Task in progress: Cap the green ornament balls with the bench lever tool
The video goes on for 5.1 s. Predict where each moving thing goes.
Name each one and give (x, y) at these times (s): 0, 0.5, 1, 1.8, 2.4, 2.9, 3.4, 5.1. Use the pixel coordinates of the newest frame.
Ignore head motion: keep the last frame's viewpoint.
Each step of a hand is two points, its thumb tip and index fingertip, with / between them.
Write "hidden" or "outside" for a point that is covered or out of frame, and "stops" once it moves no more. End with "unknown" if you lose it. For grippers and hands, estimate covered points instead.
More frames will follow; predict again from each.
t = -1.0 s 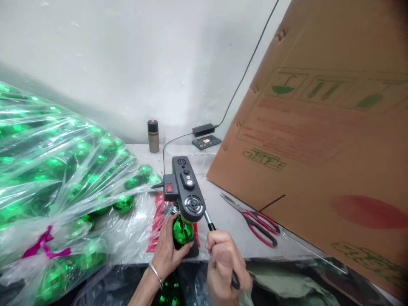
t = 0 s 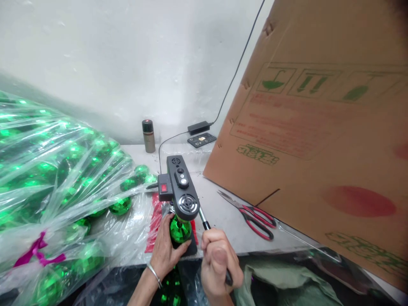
green faceted ornament ball: (180, 229) (179, 231) (178, 230) (156, 295) hidden hidden hidden hidden
green faceted ornament ball: (120, 205) (120, 205) (120, 205) (120, 205) (133, 208) (164, 224) (180, 230) (183, 230)
black-handled lever of the bench press tool: (217, 250) (218, 251) (212, 250) (213, 242) (218, 243) (220, 240) (220, 241) (212, 237)
left hand: (184, 237)/(172, 216) (185, 238)/(174, 215) (185, 239)/(175, 216) (144, 237)/(132, 218) (141, 206)/(130, 200) (164, 222)/(157, 212) (183, 235)/(170, 216) (187, 240)/(175, 218)
right hand: (214, 246)/(202, 263) (215, 246)/(205, 265) (213, 251)/(200, 267) (213, 239)/(207, 266) (213, 232)/(208, 259) (212, 227)/(209, 256) (213, 231)/(206, 256) (215, 240)/(204, 262)

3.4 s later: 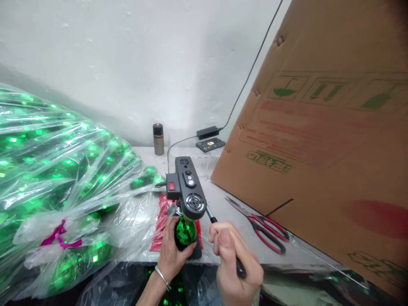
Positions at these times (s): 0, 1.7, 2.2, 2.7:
black-handled lever of the bench press tool: (226, 242) (218, 239) (217, 242) (215, 244)
right hand: (220, 232)/(212, 255) (221, 242)/(209, 263) unknown

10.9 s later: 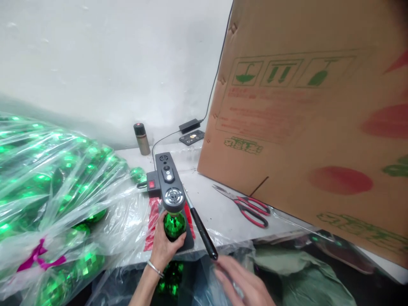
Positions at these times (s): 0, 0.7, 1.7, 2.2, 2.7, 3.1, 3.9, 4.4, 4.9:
green faceted ornament ball: (174, 224) (180, 225) (182, 227) (183, 226) (183, 225) (182, 224) hidden hidden hidden
green faceted ornament ball: (143, 181) (143, 181) (143, 181) (143, 181) (143, 181) (143, 181) (143, 181) (143, 183) (131, 222)
right hand: (219, 271)/(211, 257) (196, 224)/(187, 235) (200, 229)/(195, 246) (200, 226)/(195, 244) (199, 227)/(195, 244) (201, 230)/(195, 247) unknown

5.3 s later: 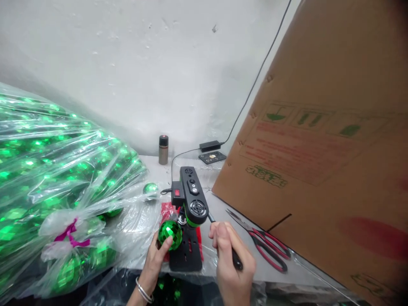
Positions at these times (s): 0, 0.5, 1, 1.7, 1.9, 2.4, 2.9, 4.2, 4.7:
green faceted ornament ball: (170, 235) (182, 240) (187, 242) (186, 240) (186, 240) (186, 240) (186, 240) (178, 260) hidden
black-handled lever of the bench press tool: (225, 241) (224, 243) (224, 245) (222, 252) (222, 253) (222, 254) (221, 255) (225, 245) (224, 243)
left hand: (170, 233)/(169, 225) (184, 249)/(173, 227) (190, 251)/(180, 226) (189, 255)/(180, 229) (189, 255)/(179, 229) (189, 255)/(180, 228) (190, 254)/(180, 228) (184, 270)/(173, 244) (155, 181)/(151, 183)
right hand: (219, 225)/(209, 246) (219, 232)/(210, 251) (219, 233)/(209, 250) (218, 244)/(207, 264) (219, 245)/(208, 263) (217, 244)/(208, 262) (217, 246)/(209, 264) (221, 229)/(212, 250) unknown

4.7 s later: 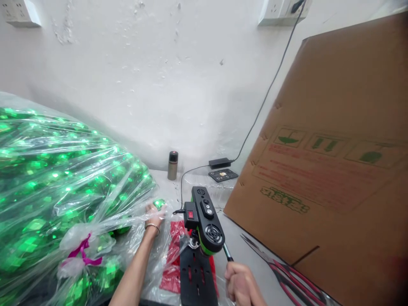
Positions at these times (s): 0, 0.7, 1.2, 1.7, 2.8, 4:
green faceted ornament ball: (159, 207) (170, 261) (190, 268) (197, 266) (199, 270) (199, 270)
black-handled lever of the bench press tool: (245, 277) (244, 274) (244, 278) (245, 279) (240, 286) (240, 288)
left hand: (164, 198)/(160, 199) (163, 248)/(165, 248) (194, 280)/(184, 248) (202, 281)/(190, 248) stops

